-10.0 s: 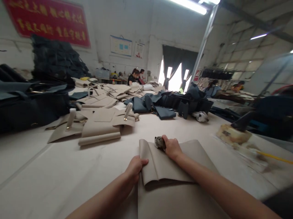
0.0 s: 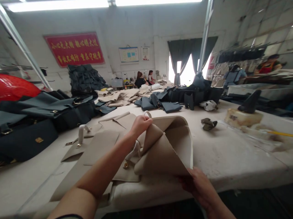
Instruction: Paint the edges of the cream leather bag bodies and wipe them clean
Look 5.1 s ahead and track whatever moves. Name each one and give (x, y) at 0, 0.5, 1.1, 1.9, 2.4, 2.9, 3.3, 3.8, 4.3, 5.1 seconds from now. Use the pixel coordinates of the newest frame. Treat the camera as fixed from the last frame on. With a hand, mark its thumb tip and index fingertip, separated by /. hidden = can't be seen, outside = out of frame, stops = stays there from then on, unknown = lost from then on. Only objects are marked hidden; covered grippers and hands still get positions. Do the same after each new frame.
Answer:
cream leather bag body with handle: (163, 146) (162, 152) (183, 143) (209, 160) (205, 148) (202, 144) (199, 145) (199, 150) (198, 156) (199, 157)
yellow-handled brush: (280, 134) (280, 134) (280, 134) (280, 134) (281, 132) (292, 130) outside (288, 138) (270, 148) (271, 160)
left hand: (149, 121)/(147, 126) (159, 130)/(153, 134) (186, 110)/(180, 118) (210, 137)/(204, 144) (218, 147)/(208, 146) (208, 141)/(207, 140) (207, 141)/(207, 140) (209, 139)/(206, 139) stops
right hand: (181, 168)/(183, 169) (187, 158)/(182, 165) (212, 157)/(206, 153) (287, 180)/(264, 183) (285, 129)/(283, 132) unknown

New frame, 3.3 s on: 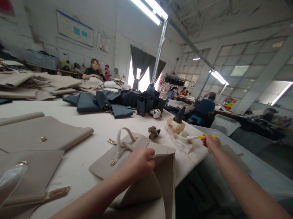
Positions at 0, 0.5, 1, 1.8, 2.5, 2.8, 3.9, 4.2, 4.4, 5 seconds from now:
cream leather bag body with handle: (140, 170) (139, 179) (137, 188) (138, 187) (137, 189) (138, 190) (144, 186) (153, 147) (159, 141) (161, 177)
yellow-handled brush: (202, 137) (198, 146) (193, 160) (194, 173) (198, 202) (198, 191) outside (270, 218) (277, 213) (234, 212)
left hand: (149, 163)/(149, 162) (151, 158)/(148, 160) (152, 159)/(148, 160) (152, 160)/(148, 161) (154, 161)/(149, 163) (154, 161)/(151, 164) (169, 159)/(171, 155) (158, 115)/(157, 112) (154, 123)/(153, 122) (156, 174)/(156, 175)

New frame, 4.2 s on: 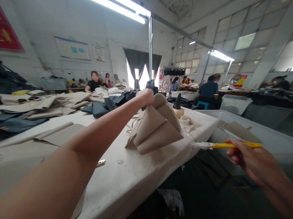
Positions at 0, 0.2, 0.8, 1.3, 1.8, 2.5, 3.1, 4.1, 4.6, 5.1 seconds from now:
cream leather bag body with handle: (153, 127) (156, 120) (162, 144) (159, 143) (159, 143) (158, 143) (157, 144) (165, 143) (162, 133) (158, 119)
yellow-handled brush: (224, 145) (230, 143) (211, 153) (204, 142) (203, 147) (209, 144) (199, 161) (197, 173) (226, 176) (219, 167)
left hand: (152, 103)/(152, 101) (149, 108)/(149, 108) (157, 142)/(159, 144) (158, 140)/(157, 144) (158, 140)/(157, 144) (158, 140)/(157, 144) (158, 140)/(158, 144) (172, 127)/(178, 118) (163, 100)/(162, 100) (146, 89)/(146, 88)
right hand: (230, 141)/(226, 142) (234, 139)/(230, 140) (212, 147)/(209, 150) (205, 138)/(203, 140) (204, 142)/(203, 145) (209, 139)/(209, 143) (200, 154)/(199, 158) (198, 167)/(196, 171) (231, 171)/(227, 175) unknown

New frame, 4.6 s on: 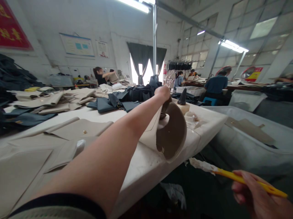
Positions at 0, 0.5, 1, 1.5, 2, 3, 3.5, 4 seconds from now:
cream leather bag body with handle: (165, 129) (161, 115) (159, 128) (154, 134) (147, 144) (146, 147) (147, 156) (145, 155)
yellow-handled brush: (233, 176) (226, 167) (220, 158) (208, 140) (200, 138) (192, 130) (194, 134) (193, 132)
left hand: (167, 95)/(166, 95) (149, 83)/(149, 82) (143, 115)/(143, 117) (136, 130)/(138, 134) (135, 136)/(142, 129) (146, 131)/(142, 135) (135, 133)/(136, 128) (144, 130)/(143, 133)

